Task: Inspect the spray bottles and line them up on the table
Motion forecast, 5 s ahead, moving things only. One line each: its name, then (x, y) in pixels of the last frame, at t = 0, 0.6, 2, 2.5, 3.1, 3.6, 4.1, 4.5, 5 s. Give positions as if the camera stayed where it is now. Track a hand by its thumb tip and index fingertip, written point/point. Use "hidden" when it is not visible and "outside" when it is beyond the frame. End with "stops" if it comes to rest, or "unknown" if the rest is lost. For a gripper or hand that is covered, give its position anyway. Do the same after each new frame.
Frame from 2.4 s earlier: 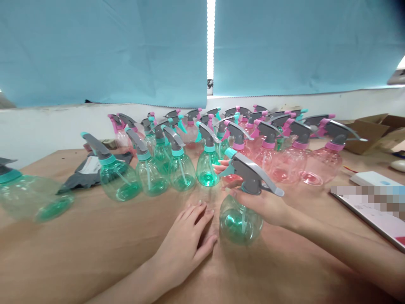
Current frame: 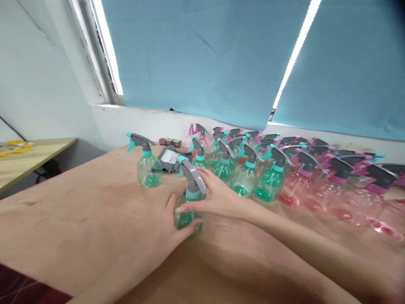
green spray bottle with grey trigger head: (190, 201) (172, 169) (174, 161) stops
green spray bottle with grey trigger head: (200, 160) (198, 167) (221, 202) (265, 218) (305, 225) (320, 214) stops
left hand: (196, 215)/(189, 193) (176, 174)/(166, 164) (228, 229)/(216, 193) (282, 256)/(264, 209) (332, 271)/(298, 215) (297, 260)/(289, 221) stops
right hand: (182, 209)/(184, 180) (194, 148)/(203, 140) (220, 182)/(231, 181) (294, 232)/(288, 207) (316, 212)/(304, 190) (324, 202)/(306, 180) (324, 201)/(310, 188) (329, 203)/(328, 201) (325, 199)/(319, 197)

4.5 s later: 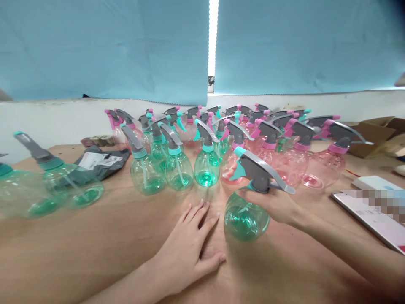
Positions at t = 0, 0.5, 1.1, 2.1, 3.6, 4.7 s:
right hand: (243, 191)/(241, 189) (238, 187)/(234, 186) (238, 188)/(235, 189) (236, 188)/(235, 189) (237, 188)/(225, 181) (240, 190)/(235, 189)

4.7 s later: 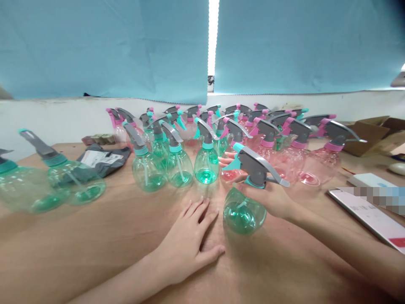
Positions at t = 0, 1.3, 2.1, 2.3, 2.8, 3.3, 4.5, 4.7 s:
right hand: (239, 185)/(234, 183) (239, 184)/(236, 180) (240, 181)/(230, 175) (240, 182)/(235, 181) (238, 181)/(235, 179) (238, 180)/(229, 164) (237, 179)/(228, 166) (238, 179)/(226, 162)

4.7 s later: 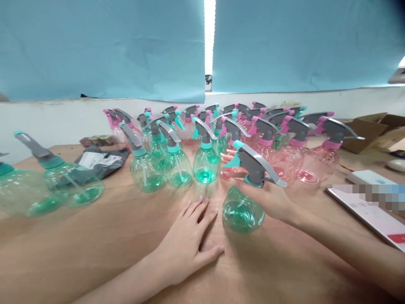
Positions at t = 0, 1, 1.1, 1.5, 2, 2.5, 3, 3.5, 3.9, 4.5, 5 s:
green spray bottle with grey trigger head: (246, 193) (246, 194) (246, 194) (246, 194) (249, 195) (246, 195) (214, 205) (107, 231) (104, 194) (113, 176) (112, 174)
green spray bottle with grey trigger head: (145, 164) (145, 164) (145, 164) (145, 164) (145, 164) (145, 164) (145, 164) (145, 164) (145, 164) (144, 171) (141, 171)
right hand: (236, 179)/(224, 162) (239, 183)/(230, 181) (238, 183)/(228, 178) (238, 183)/(230, 182) (239, 183)/(234, 177) (231, 181)/(220, 161) (200, 190)/(190, 162) (43, 231)/(67, 212) (99, 186)/(111, 173) (128, 150)/(144, 142) (123, 152)/(141, 152)

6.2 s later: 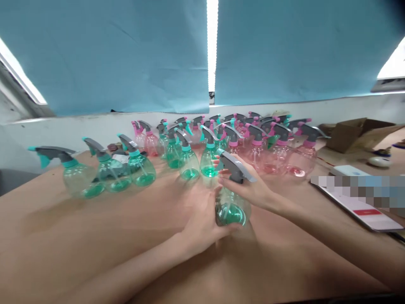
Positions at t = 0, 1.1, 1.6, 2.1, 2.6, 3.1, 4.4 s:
green spray bottle with grey trigger head: (233, 197) (243, 178) stops
left hand: (242, 228)/(225, 183) (224, 215)/(222, 191) (225, 215)/(223, 194) stops
right hand: (219, 181)/(217, 162) (237, 166)/(233, 158) (234, 165)/(224, 147) (231, 165)/(223, 146) (231, 165)/(223, 148) (232, 167)/(222, 150) (234, 168)/(223, 150)

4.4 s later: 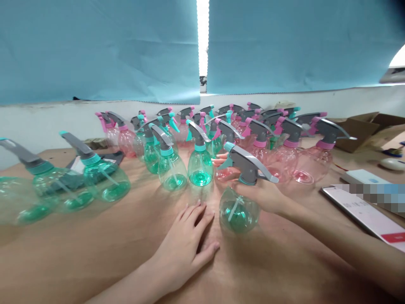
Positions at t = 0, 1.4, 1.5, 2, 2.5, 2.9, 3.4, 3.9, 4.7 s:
right hand: (232, 185)/(216, 160) (231, 184)/(215, 157) (231, 184)/(214, 158) (232, 184)/(215, 160) (233, 187)/(228, 180) (230, 187)/(214, 162) (226, 186)/(213, 154) (223, 183)/(213, 155) (225, 184)/(214, 158)

